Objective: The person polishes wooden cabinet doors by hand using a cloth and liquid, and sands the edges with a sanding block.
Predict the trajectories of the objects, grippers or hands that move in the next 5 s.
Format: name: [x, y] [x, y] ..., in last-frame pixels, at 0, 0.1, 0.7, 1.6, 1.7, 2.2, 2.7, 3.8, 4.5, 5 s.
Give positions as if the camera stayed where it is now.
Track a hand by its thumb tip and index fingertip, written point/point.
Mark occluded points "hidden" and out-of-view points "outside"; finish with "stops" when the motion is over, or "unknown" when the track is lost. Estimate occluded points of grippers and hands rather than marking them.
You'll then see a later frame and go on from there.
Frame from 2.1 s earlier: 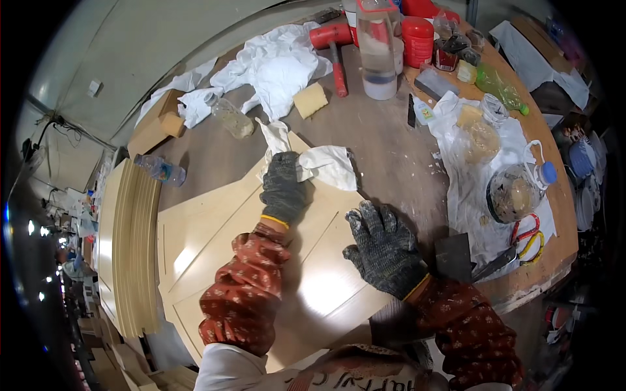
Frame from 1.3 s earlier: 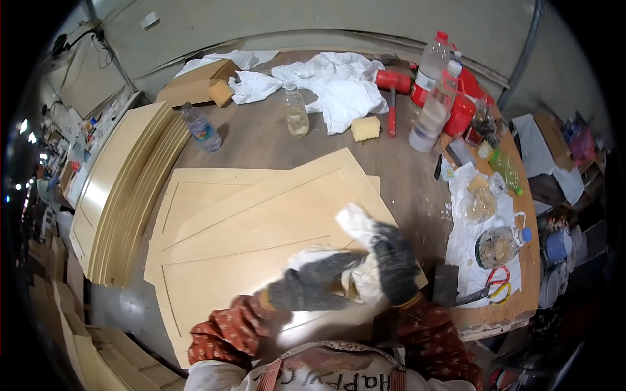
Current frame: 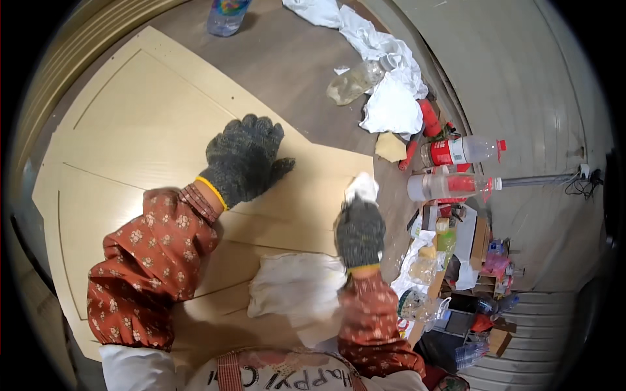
off-white polishing cloth: [313, 274] [314, 272] [326, 276] [327, 276] [323, 272] [317, 275] [336, 322] [339, 340] [318, 326] [269, 356]
left hand: [283, 162]/[274, 137] [282, 160]/[274, 135] [285, 160]/[274, 133] [285, 160]/[272, 134] [283, 160]/[271, 132] [281, 162]/[273, 132] [282, 164]/[278, 128] [347, 277]/[353, 265] [338, 266]/[343, 250] [326, 310]/[324, 297]
right hand: [346, 202]/[350, 203] [343, 193]/[350, 194] [368, 222]/[372, 223] [364, 205]/[369, 200] [357, 181]/[363, 181] [358, 178]/[363, 181] [371, 278]/[378, 276] [351, 334]/[363, 324] [361, 332]/[371, 323] [372, 326]/[383, 318]

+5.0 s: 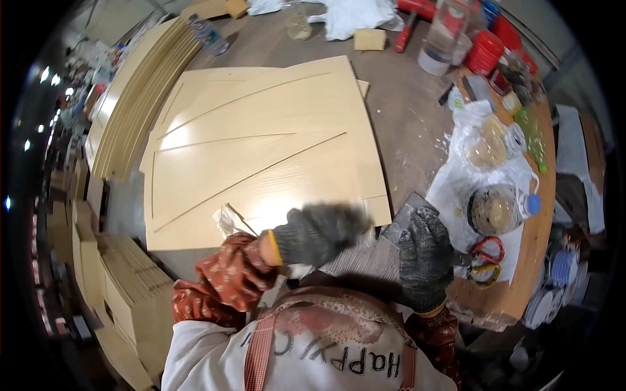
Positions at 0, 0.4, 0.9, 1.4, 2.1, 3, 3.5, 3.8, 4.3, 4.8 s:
off-white polishing cloth: [237, 225] [254, 248] [169, 305] [126, 255] [448, 133] [454, 161] stops
grooved wooden cabinet door: [266, 156] [266, 156] [268, 155] [260, 167] [295, 158] [234, 94] [235, 90] [227, 87] [209, 86] [213, 81]
dark gray sandpaper block: [408, 217] hidden hidden hidden [426, 225] stops
left hand: [344, 211]/[343, 197] [325, 235]/[332, 217] [177, 248]/[177, 236] [113, 237]/[111, 227] [158, 193]/[159, 182] [102, 212]/[94, 212] [57, 161]/[51, 146] [68, 112]/[62, 105] [81, 95]/[72, 94] [88, 85]/[84, 84]
right hand: [407, 234]/[416, 216] [385, 216]/[381, 190] [353, 202]/[350, 174] [242, 230]/[241, 195] [434, 156]/[446, 130] [413, 79]/[421, 59] [394, 93]/[400, 67] [346, 133]/[348, 112] [293, 130]/[293, 102] [230, 169]/[215, 146]

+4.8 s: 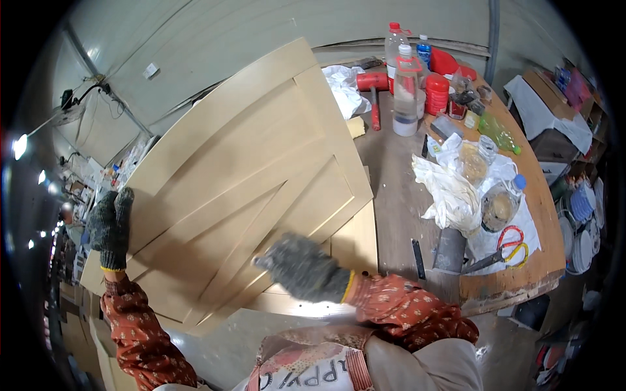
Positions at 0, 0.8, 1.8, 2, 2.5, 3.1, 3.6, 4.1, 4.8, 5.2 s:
grooved wooden cabinet door: [240, 195] [283, 224] [304, 246] stops
dark gray sandpaper block: [450, 251] [450, 251] [357, 223] [373, 210] [372, 210] [369, 211] [368, 210] [369, 199] [415, 240] [411, 292]
left hand: [123, 196]/[117, 195] [196, 188]/[192, 187] [266, 211]/[261, 194] [266, 212]/[260, 195] [265, 212]/[259, 195] [264, 212]/[259, 195] [264, 212]/[259, 195] [264, 211]/[258, 195] [263, 208]/[258, 192] [261, 206]/[257, 190]
right hand: [283, 266]/[265, 250] [391, 231]/[410, 210] [372, 242]/[362, 213] [379, 227]/[367, 209] [372, 217]/[370, 196] [365, 216]/[374, 193] [368, 222]/[370, 196] [363, 213]/[355, 203] [415, 269]/[415, 250] [430, 303]/[439, 282]

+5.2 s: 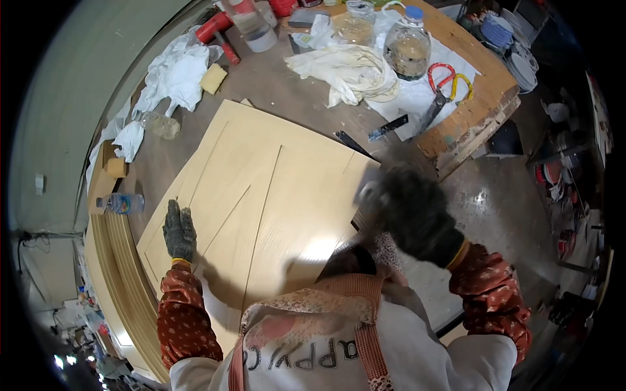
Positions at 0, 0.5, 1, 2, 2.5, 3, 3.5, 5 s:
grooved wooden cabinet door: [245, 210] [245, 210] [205, 226] [219, 235] stops
dark gray sandpaper block: [371, 186] [404, 139] [278, 111] stops
small yellow-brown sponge: [328, 24] [328, 24] [328, 24] [328, 24] [328, 24] [299, 35] [206, 152] [203, 188]
left hand: [186, 211]/[174, 200] [188, 215]/[173, 205] [263, 264]/[240, 239] [212, 337]/[190, 318] [212, 335]/[190, 315] [214, 332]/[192, 316] [218, 331]/[194, 313] [219, 321]/[192, 307]
right hand: [400, 183]/[393, 156] [400, 176]/[395, 147] [272, 163]/[243, 138] [311, 74]/[304, 66] [274, 25]/[273, 20] [304, 30]/[298, 26] [223, 146]/[212, 145] [222, 176]/[212, 180]

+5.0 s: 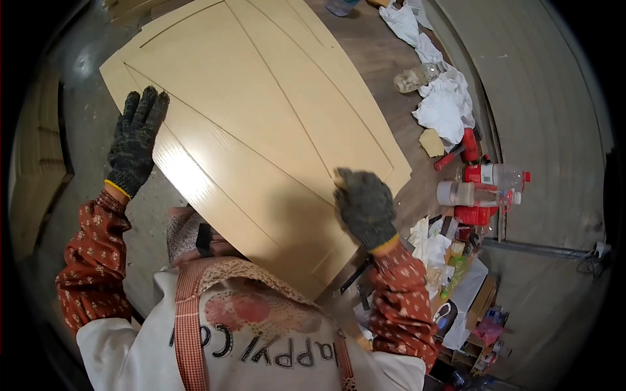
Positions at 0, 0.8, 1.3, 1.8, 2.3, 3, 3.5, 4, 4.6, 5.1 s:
off-white polishing cloth: [423, 240] [423, 240] [437, 253] [369, 188] [401, 233] [458, 263] stops
grooved wooden cabinet door: [259, 132] [259, 132] [259, 132] [259, 132] [261, 134] [355, 49] [360, 29] outside [179, 7] outside
small yellow-brown sponge: [339, 180] [437, 209] stops
left hand: [140, 137]/[162, 95] [134, 132]/[160, 94] [138, 130]/[160, 95] [141, 135]/[163, 97] [160, 126]/[174, 102] unknown
right hand: [344, 198]/[342, 182] [420, 265]/[433, 243] [441, 272]/[455, 256] [360, 223]/[359, 212] [395, 259]/[402, 233] [466, 216]/[477, 214] [429, 191]/[437, 185] [414, 106]/[402, 98] [377, 24]/[367, 17] outside

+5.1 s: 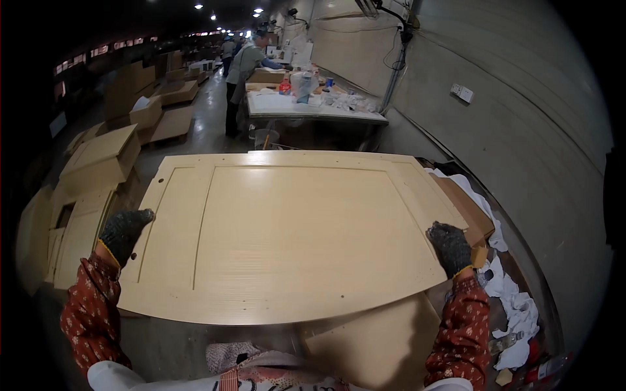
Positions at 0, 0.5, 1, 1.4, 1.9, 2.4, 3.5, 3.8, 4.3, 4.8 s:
off-white polishing cloth: hidden hidden hidden hidden hidden hidden outside outside [500, 235] [466, 220]
grooved wooden cabinet door: [289, 230] [307, 241] [342, 231] [353, 232] [380, 234] stops
left hand: [148, 221]/[148, 224] [181, 228]/[187, 227] [234, 232]/[233, 228] [233, 228]/[229, 204] [290, 299]/[321, 273] [332, 281]/[359, 265] [369, 276]/[399, 265] [376, 309]/[408, 285] [393, 336]/[413, 299] [398, 343]/[419, 304]
right hand: [434, 242]/[428, 234] [462, 207]/[462, 209] [385, 263]/[392, 250] [396, 258]/[400, 246] [412, 303]/[424, 292] outside outside outside [496, 257]/[507, 244] [463, 223]/[472, 220]

